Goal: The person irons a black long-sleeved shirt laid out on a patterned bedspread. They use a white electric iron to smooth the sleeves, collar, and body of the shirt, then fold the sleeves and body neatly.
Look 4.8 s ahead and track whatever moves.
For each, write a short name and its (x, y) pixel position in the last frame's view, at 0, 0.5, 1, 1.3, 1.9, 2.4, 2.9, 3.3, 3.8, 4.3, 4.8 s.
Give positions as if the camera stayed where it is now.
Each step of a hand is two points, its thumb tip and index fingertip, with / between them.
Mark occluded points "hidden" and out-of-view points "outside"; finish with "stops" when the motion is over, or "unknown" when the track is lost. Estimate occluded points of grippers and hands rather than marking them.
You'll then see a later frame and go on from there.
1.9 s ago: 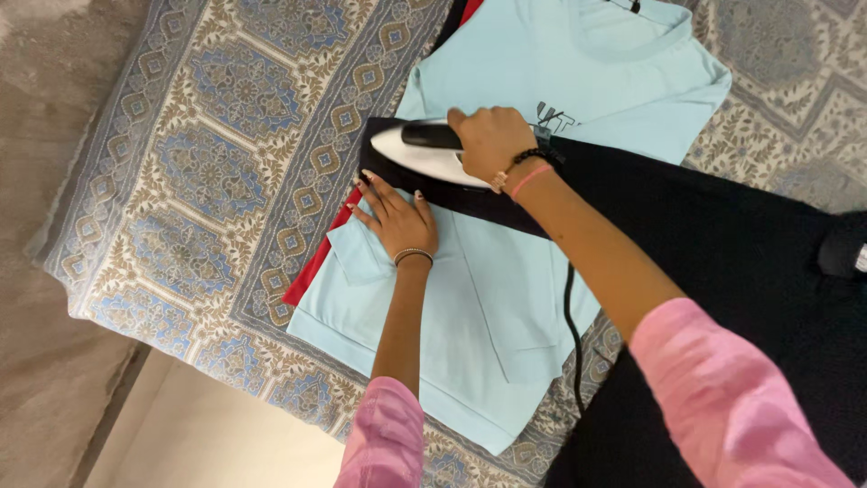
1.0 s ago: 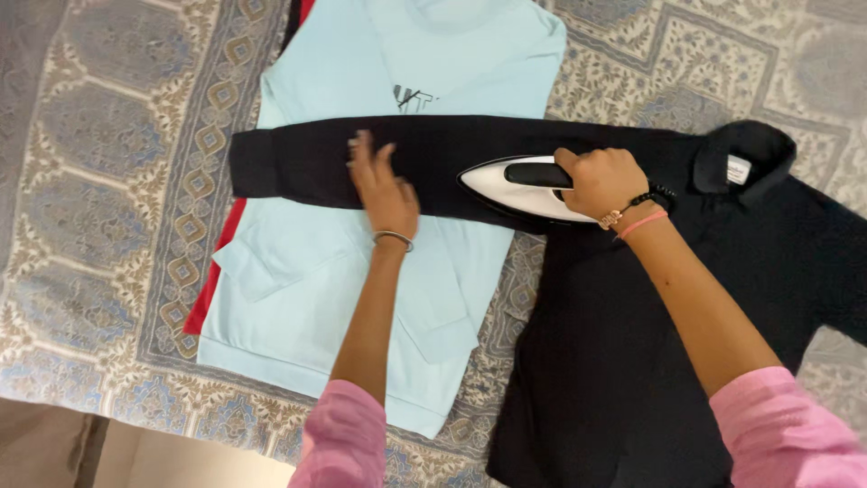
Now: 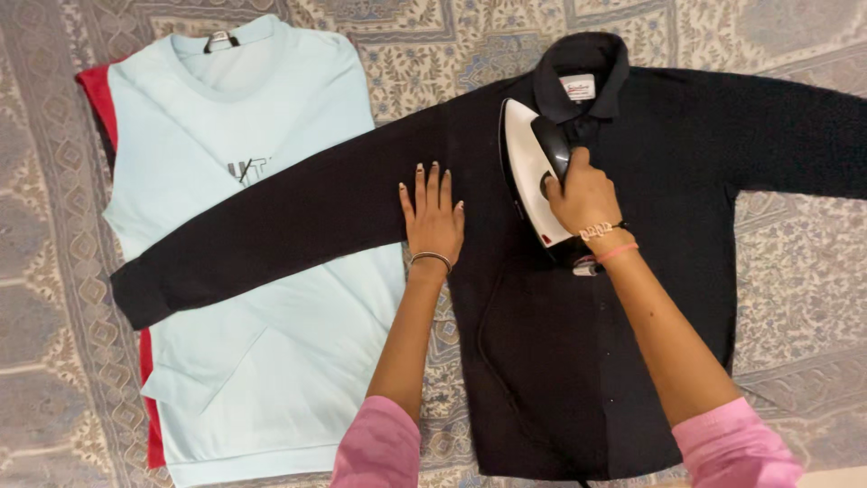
white and black electric iron: (542, 174) (552, 168) (573, 104) (582, 106) (646, 109) (636, 104) (701, 181) (691, 154) (670, 208) (697, 329) (720, 392)
left hand: (463, 204)/(450, 170) (499, 185)/(489, 149) (535, 146)/(528, 112) (543, 110)/(536, 78) (572, 112)/(550, 75) (589, 118)/(550, 73) (581, 121)/(577, 82) (636, 217)/(635, 172) (622, 339)/(612, 265) (628, 442)/(619, 367) (650, 485)/(654, 419)
right hand: (550, 179)/(578, 165) (564, 182)/(589, 170) (573, 111)/(602, 95) (581, 109)/(612, 92) (647, 114)/(677, 111) (642, 111)/(671, 110) (708, 190)/(735, 189) (697, 156)/(727, 150) (678, 217)/(706, 209) (706, 343)/(736, 338) (726, 402)/(753, 397)

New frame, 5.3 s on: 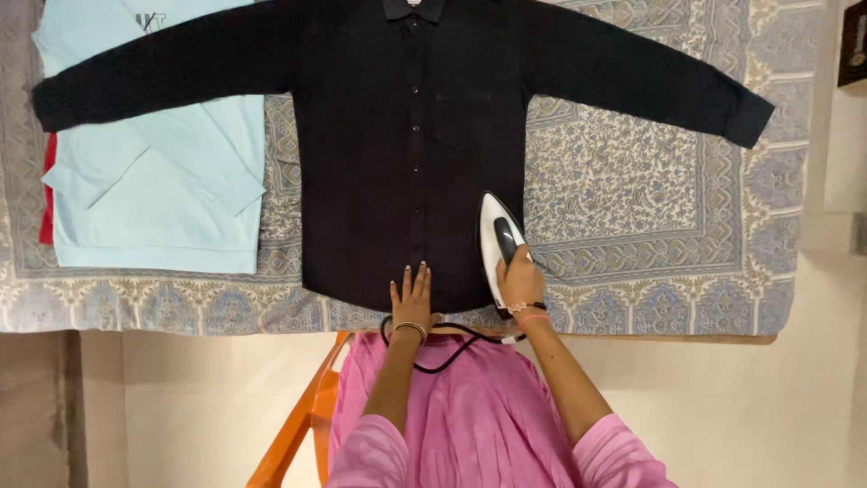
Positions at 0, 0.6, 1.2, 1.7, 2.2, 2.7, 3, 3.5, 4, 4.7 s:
white and black electric iron: (501, 251) (457, 277) (352, 260) (345, 266) (410, 276) (617, 242) (720, 217) (701, 189) (687, 190) (664, 187)
left hand: (440, 319)/(426, 269) (401, 322)/(387, 273) (311, 268)/(303, 272) (308, 272)/(301, 268) (380, 276)/(393, 296) (614, 248)/(613, 271) (746, 244)/(719, 253) (719, 236)/(706, 212) (713, 228)/(697, 207) (657, 235)/(638, 198)
right hand: (498, 263)/(518, 258) (463, 294)/(478, 281) (352, 280)/(361, 263) (348, 284)/(355, 267) (421, 301)/(432, 282) (631, 310)/(654, 278) (702, 268)/(746, 253) (704, 217)/(708, 207) (685, 222)/(696, 210) (654, 234)/(675, 223)

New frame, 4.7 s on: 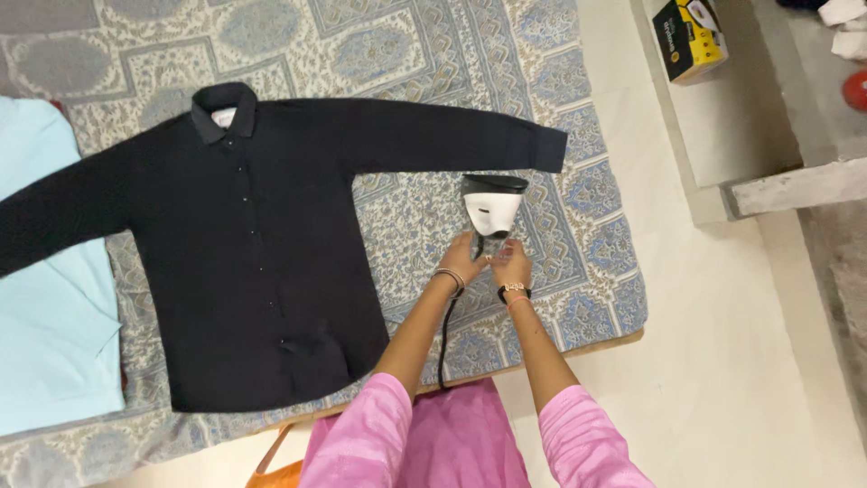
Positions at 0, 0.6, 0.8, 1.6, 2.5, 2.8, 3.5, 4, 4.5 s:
white and black electric iron: (492, 213) (495, 140) stops
black long-sleeved shirt: (255, 247) (255, 247) (255, 247) (255, 247) (255, 247) (255, 247) (230, 164) (236, 136) (243, 156)
left hand: (490, 259)/(470, 229) (322, 328)/(309, 295) (291, 357)/(289, 318) (282, 328)/(279, 300) (324, 106)/(324, 75) (371, 92)/(383, 69) (378, 130)/(390, 104) (411, 101)/(401, 72) (338, 50)/(334, 53)
right hand: (490, 258)/(505, 243) (365, 323)/(364, 300) (335, 347)/(339, 312) (312, 329)/(297, 306) (329, 113)/(332, 79) (405, 83)/(410, 63) (533, 102)/(556, 99) (483, 25)/(483, 24) (348, 53)/(350, 45)

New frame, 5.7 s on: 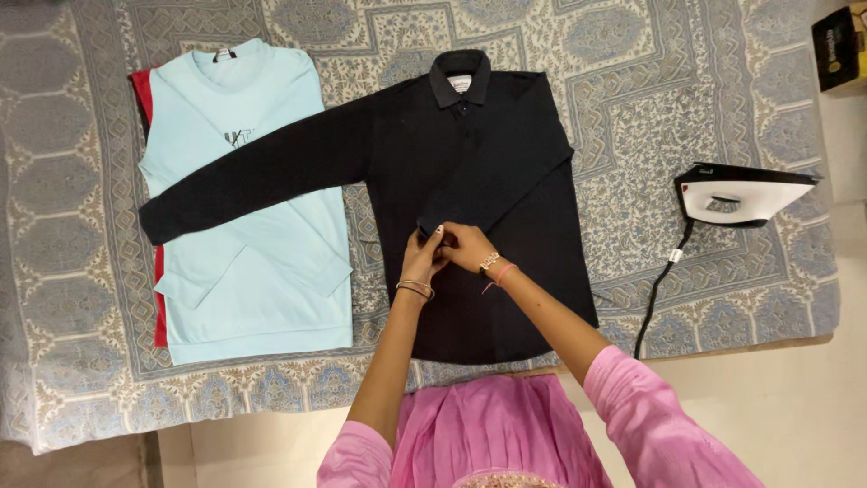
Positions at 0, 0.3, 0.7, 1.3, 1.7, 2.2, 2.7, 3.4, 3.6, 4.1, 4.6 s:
black long-sleeved shirt: (477, 217) (470, 199) (472, 190) (480, 205) (470, 188) stops
left hand: (439, 228)/(435, 227) (421, 239)/(422, 233) (409, 252)/(407, 249) (402, 279)/(398, 278) (410, 249)/(384, 233) (500, 164)/(486, 139) (494, 169)/(480, 144) (437, 217)/(410, 201) (425, 233)/(398, 219) (433, 297)/(401, 281) (581, 309)/(580, 274)
right hand: (439, 249)/(440, 237) (438, 254)/(438, 244) (449, 249)/(468, 225) (457, 246)/(460, 236) (479, 220)/(484, 205) (521, 133)/(534, 109) (506, 100)/(517, 71) (463, 209)/(462, 184) (467, 197)/(484, 171) (531, 295)/(561, 280) (596, 304)/(626, 284)

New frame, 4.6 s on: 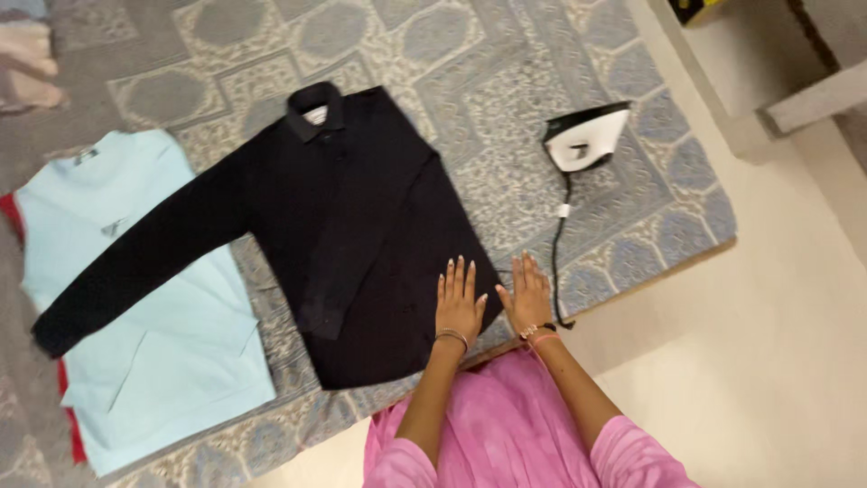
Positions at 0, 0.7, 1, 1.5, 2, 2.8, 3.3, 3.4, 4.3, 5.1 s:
white and black electric iron: (585, 138) (532, 162) (528, 152) (487, 168) (401, 171) (404, 184) (400, 198) (397, 195) (409, 209) (461, 245)
left hand: (484, 297)/(470, 264) (592, 170)/(561, 155) (591, 144)/(564, 146) (532, 136)/(512, 166) (385, 179)/(369, 173) (351, 179)/(330, 158) (349, 181)/(330, 162) (350, 183)/(332, 163) (379, 228)/(360, 205) (482, 303)/(481, 306)
right hand: (499, 286)/(517, 257) (585, 185)/(601, 155) (578, 155)/(586, 136) (522, 171)/(529, 139) (397, 149)/(401, 112) (370, 150)/(376, 119) (363, 157)/(366, 126) (359, 159)/(364, 129) (382, 189)/(386, 156) (446, 228)/(448, 197)

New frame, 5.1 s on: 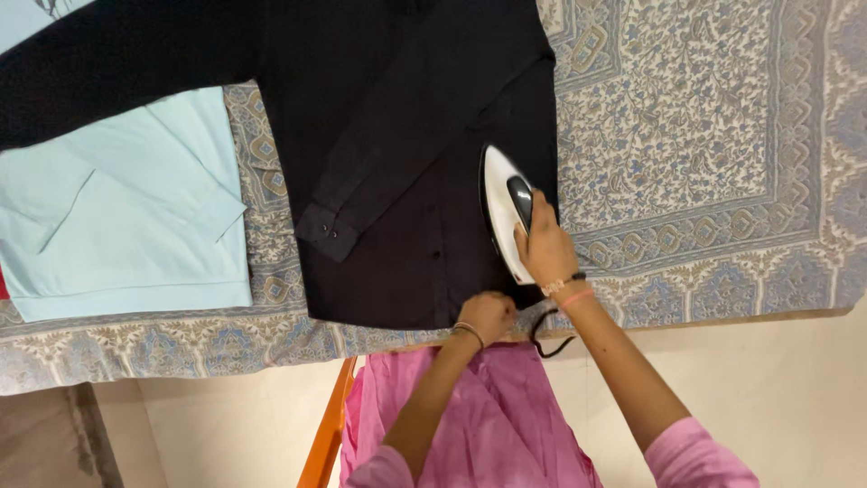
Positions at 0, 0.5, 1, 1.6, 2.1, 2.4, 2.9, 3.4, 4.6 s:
white and black electric iron: (513, 214) (477, 264) (432, 260) (346, 163) (331, 162) (329, 240) (318, 262) (296, 251) (304, 18)
left hand: (515, 312)/(512, 312) (434, 245)/(421, 213) (383, 243)/(362, 212) (323, 232)/(300, 201) (315, 227)/(296, 197) (298, 227)/(283, 220) (285, 233)/(276, 229) (283, 242)/(271, 232) (294, 112)/(263, 73)
right hand: (519, 223)/(541, 185) (477, 276)/(492, 239) (433, 273)/(452, 238) (350, 170)/(368, 130) (336, 168)/(354, 128) (336, 249)/(352, 210) (324, 277)/(336, 240) (300, 278)/(309, 237) (304, 7)/outside

